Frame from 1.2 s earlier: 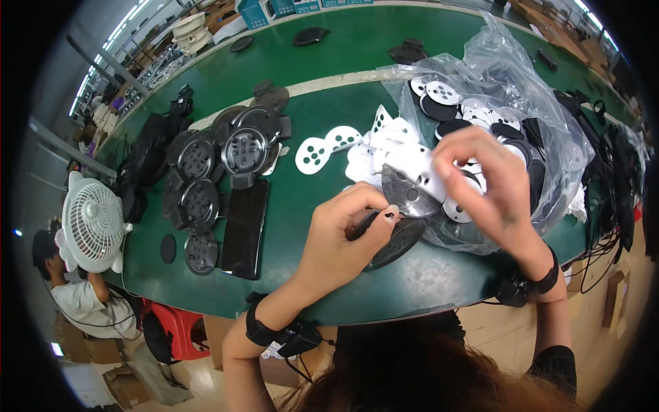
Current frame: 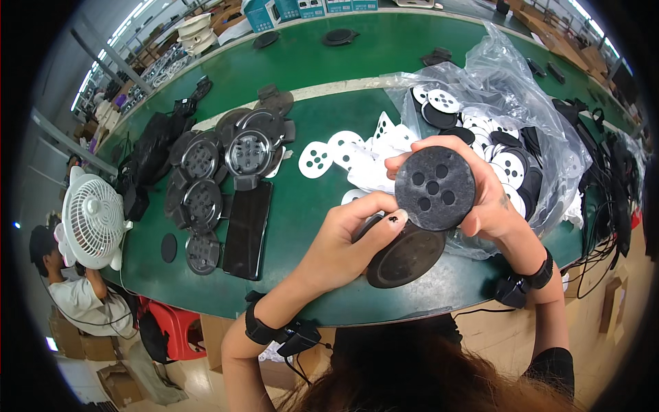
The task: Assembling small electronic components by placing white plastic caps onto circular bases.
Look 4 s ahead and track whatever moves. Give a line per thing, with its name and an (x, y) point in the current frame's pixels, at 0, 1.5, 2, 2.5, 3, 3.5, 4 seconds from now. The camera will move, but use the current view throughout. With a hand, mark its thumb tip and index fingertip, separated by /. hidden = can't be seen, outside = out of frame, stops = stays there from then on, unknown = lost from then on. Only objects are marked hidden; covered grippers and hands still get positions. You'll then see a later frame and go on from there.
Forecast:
smoky translucent round base: (406, 252) (402, 206) (403, 206) (406, 205) (389, 175) (404, 188) (395, 164)
black round pad: (435, 188) (441, 190) (421, 189) (422, 190) (395, 174) (403, 190) (394, 164)
left hand: (401, 221)/(404, 220) (387, 232)/(376, 171) (391, 232)/(377, 170) (394, 229)/(376, 165) (367, 204)/(336, 154) (362, 189)/(344, 150) (340, 165)/(352, 150)
right hand: (464, 234)/(412, 141) (440, 165)/(418, 160) (438, 184)/(432, 173) (432, 181)/(430, 172) (406, 276)/(398, 174) (433, 179)/(427, 182) (414, 143)/(436, 170)

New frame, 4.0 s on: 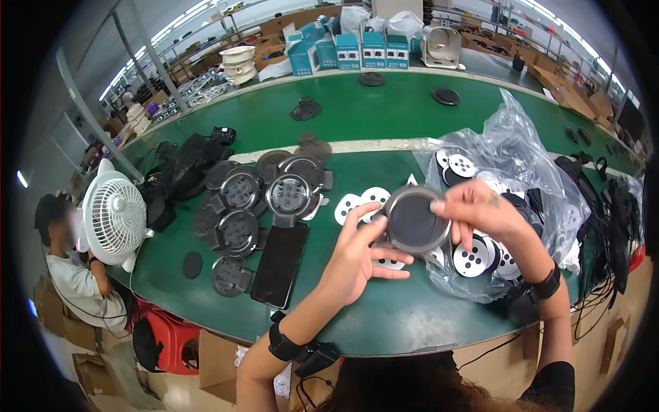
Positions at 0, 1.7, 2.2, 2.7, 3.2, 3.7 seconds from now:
smoky translucent round base: (416, 219) (403, 94) stops
black round pad: (415, 219) (403, 93) stops
smoky translucent round base: (305, 109) (364, 151) (408, 211) (425, 281) (422, 292) (428, 293)
white-faced five-hole round pad: (471, 257) (471, 257) (471, 257) (472, 233) (466, 237) (444, 247)
left hand: (379, 218)/(385, 206) (349, 200)/(365, 193) (368, 214)/(371, 195) (394, 250)/(417, 249) (417, 271)/(426, 273) (425, 271)/(430, 262)
right hand: (438, 204)/(452, 226) (408, 134)/(403, 145) (473, 261)/(476, 232) (473, 228)/(473, 214) (472, 229)/(475, 218) (453, 244)/(458, 225)

